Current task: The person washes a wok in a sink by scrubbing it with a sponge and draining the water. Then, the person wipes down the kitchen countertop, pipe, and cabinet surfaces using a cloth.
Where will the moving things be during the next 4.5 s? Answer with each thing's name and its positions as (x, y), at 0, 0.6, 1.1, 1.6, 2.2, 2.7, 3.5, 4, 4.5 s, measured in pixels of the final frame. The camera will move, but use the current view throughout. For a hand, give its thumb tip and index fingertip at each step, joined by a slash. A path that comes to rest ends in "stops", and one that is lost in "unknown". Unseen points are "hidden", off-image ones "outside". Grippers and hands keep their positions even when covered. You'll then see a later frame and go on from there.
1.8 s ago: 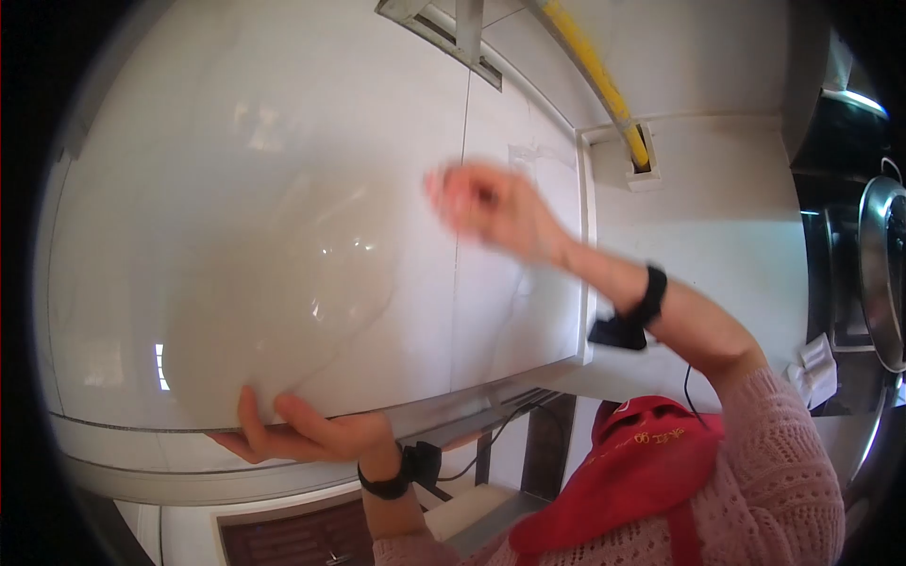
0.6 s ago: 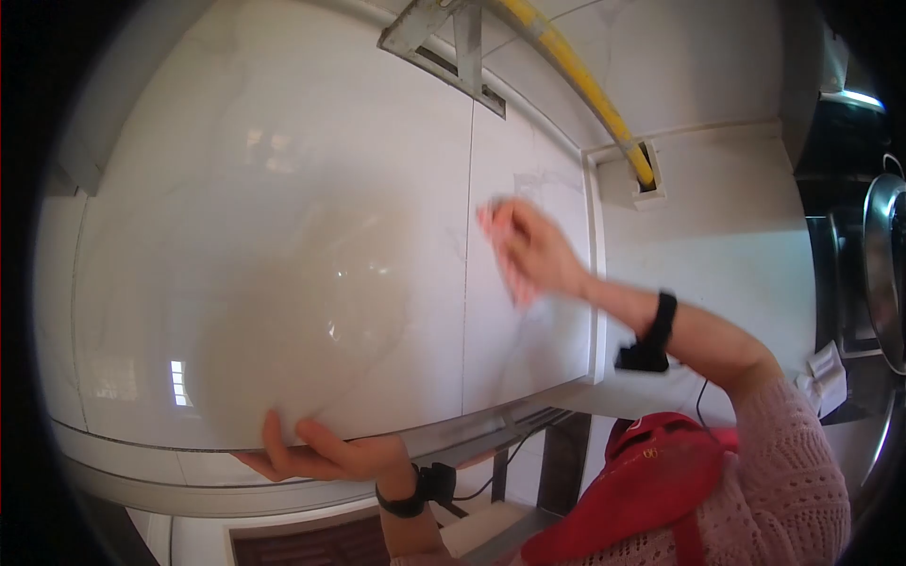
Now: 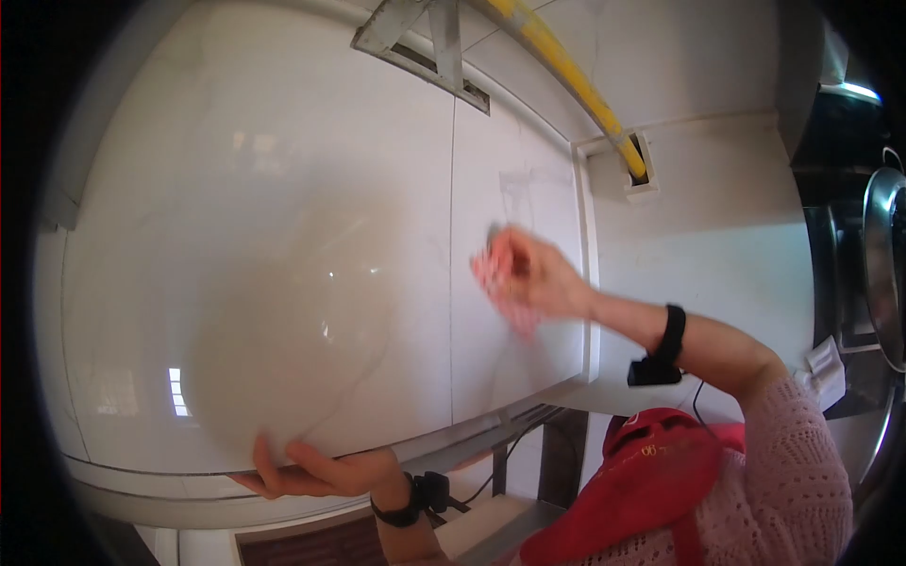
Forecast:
pink and white striped cloth: (501, 283) (506, 274) (510, 267) (507, 275) (504, 214) (507, 217) (502, 218) (501, 194) (494, 226)
left hand: (285, 447)/(252, 426) (300, 444)/(265, 428) (312, 437)/(282, 418) (298, 448)/(256, 425) (293, 449)/(253, 425) (289, 450)/(244, 427) (292, 449)/(247, 425) (294, 449)/(247, 424) (300, 444)/(253, 426)
right hand: (497, 279)/(500, 265) (507, 260)/(507, 259) (506, 244)/(514, 246) (503, 255)/(507, 257) (502, 212)/(512, 215) (504, 220)/(516, 223) (499, 216)/(511, 225) (501, 193)/(510, 198) (492, 210)/(498, 216)

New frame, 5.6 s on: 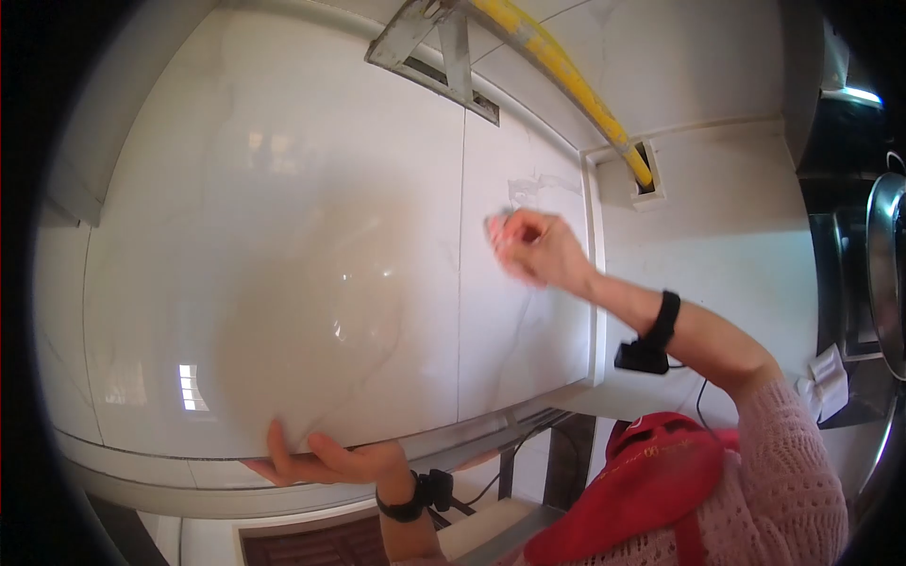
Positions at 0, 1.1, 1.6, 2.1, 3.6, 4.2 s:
pink and white striped cloth: (504, 246) (474, 184) (552, 368) (531, 331) (544, 305) (564, 310)
left hand: (307, 439)/(263, 414) (308, 443)/(269, 419) (305, 444)/(267, 417) (318, 441)/(293, 414) (334, 420)/(303, 408) (353, 401)/(319, 405)
right hand: (502, 246)/(511, 246) (487, 195)/(474, 188) (561, 371)/(555, 371) (535, 338)/(529, 331) (546, 310)/(552, 311) (567, 290)/(565, 289)

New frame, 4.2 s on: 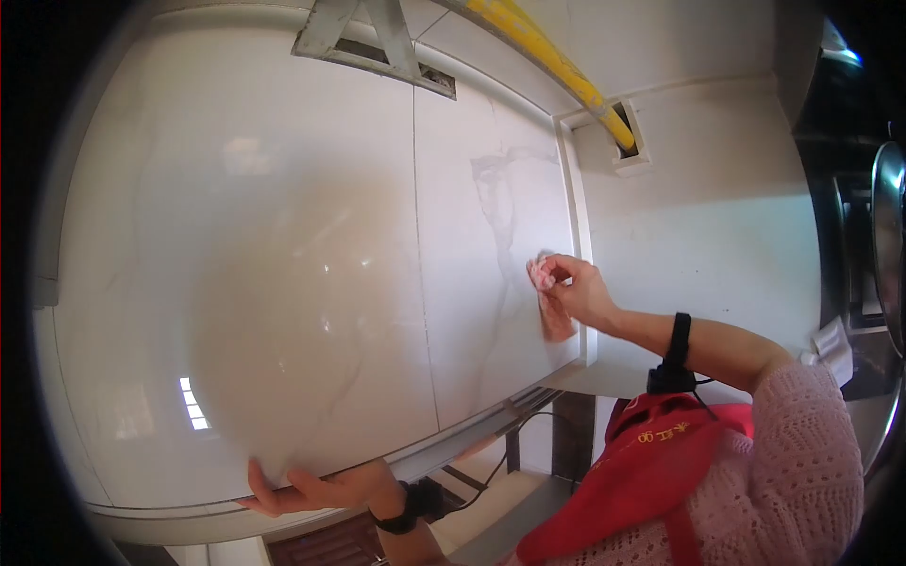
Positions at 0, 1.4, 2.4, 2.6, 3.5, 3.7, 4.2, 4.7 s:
pink and white striped cloth: (548, 294) (540, 241) (521, 309) (528, 212) (521, 242) (545, 231) (512, 269) (496, 286)
left hand: (322, 439)/(291, 446) (323, 445)/(286, 449) (316, 442)/(286, 449) (305, 458)/(282, 453) (319, 451)/(284, 452) (317, 439)/(281, 451) (317, 454)/(283, 449) (324, 435)/(288, 449)
right hand: (549, 272)/(546, 271) (539, 242)/(545, 247) (523, 288)/(528, 288) (533, 202)/(534, 203) (527, 235)/(532, 238) (543, 212)/(548, 213) (511, 252)/(509, 257) (510, 283)/(502, 280)

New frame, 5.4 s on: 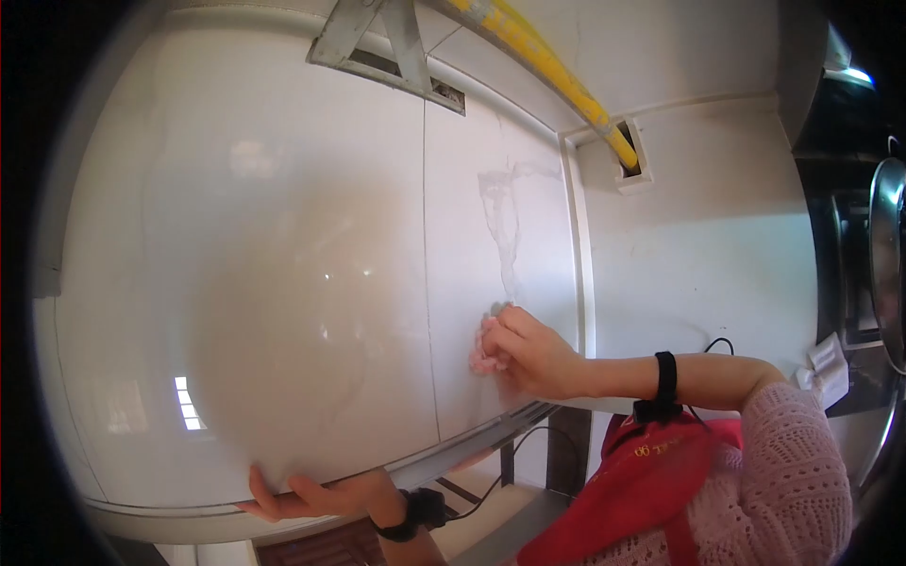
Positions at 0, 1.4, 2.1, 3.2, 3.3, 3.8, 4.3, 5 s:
pink and white striped cloth: (486, 351) (468, 166) (489, 150) (527, 132) (474, 103) (556, 149) (569, 244) (590, 389)
left hand: (327, 434)/(286, 453) (330, 425)/(288, 470) (328, 436)/(290, 457) (315, 433)/(271, 465) (315, 433)/(270, 466) (309, 434)/(265, 460) (314, 451)/(288, 466) (291, 491)/(256, 484)
right hand: (502, 361)/(490, 351) (482, 192)/(467, 161) (495, 169)/(488, 148) (520, 130)/(529, 116) (473, 108)/(478, 83) (554, 154)/(557, 133) (569, 263)/(575, 234) (593, 395)/(592, 398)

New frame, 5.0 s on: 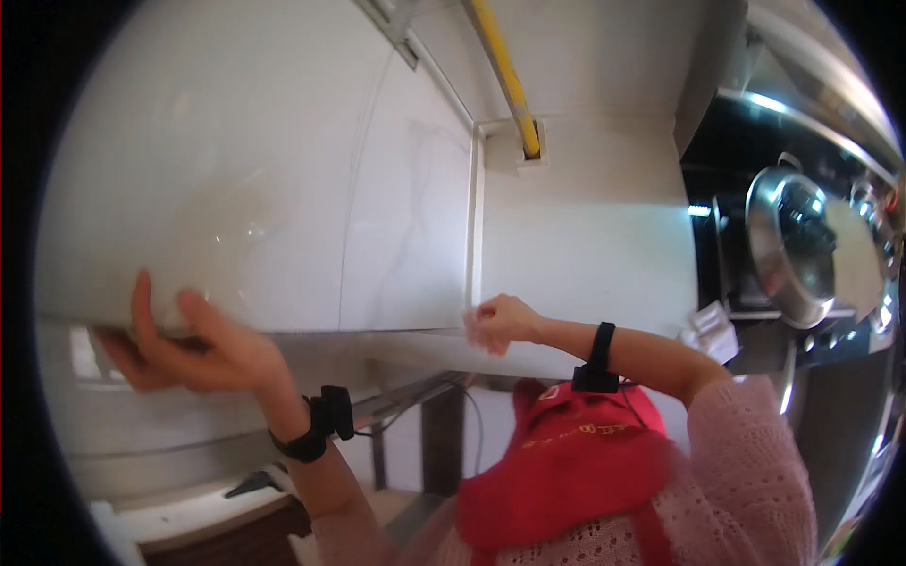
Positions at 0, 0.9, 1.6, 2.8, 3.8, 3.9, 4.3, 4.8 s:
pink and white striped cloth: (480, 327) (478, 266) (575, 270) (367, 252) (451, 249) (460, 262) (416, 242) (457, 239)
left hand: (179, 287)/(139, 278) (472, 272)/(486, 263) (551, 278)/(558, 269) (220, 312)/(188, 292) (225, 325)/(187, 300) (220, 308)/(182, 289) (238, 296)/(189, 307) (240, 284)/(182, 351)
right hand: (483, 332)/(481, 337) (563, 295)/(548, 289) (562, 266)/(545, 270) (349, 311)/(360, 252) (439, 264)/(455, 231) (449, 270)/(466, 241) (401, 274)/(412, 235) (441, 254)/(457, 230)

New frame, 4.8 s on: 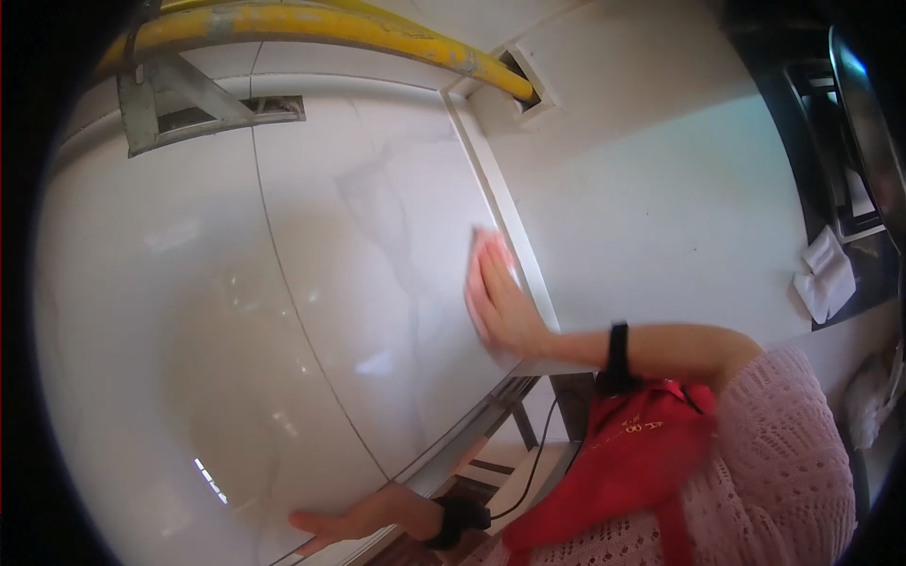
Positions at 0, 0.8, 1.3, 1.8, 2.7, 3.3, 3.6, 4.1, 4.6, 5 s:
pink and white striped cloth: (486, 266) (497, 243) (440, 177) (449, 169) (409, 319) (412, 98) (330, 152) (339, 130) (333, 201) (367, 145)
right hand: (475, 297)/(482, 252) (486, 293)/(490, 247) (418, 224)/(428, 170) (430, 220)/(436, 179) (432, 366)/(391, 345) (394, 107)/(403, 81) (324, 206)/(315, 152) (333, 185)/(328, 137) (343, 261)/(320, 209) (360, 185)/(362, 140)

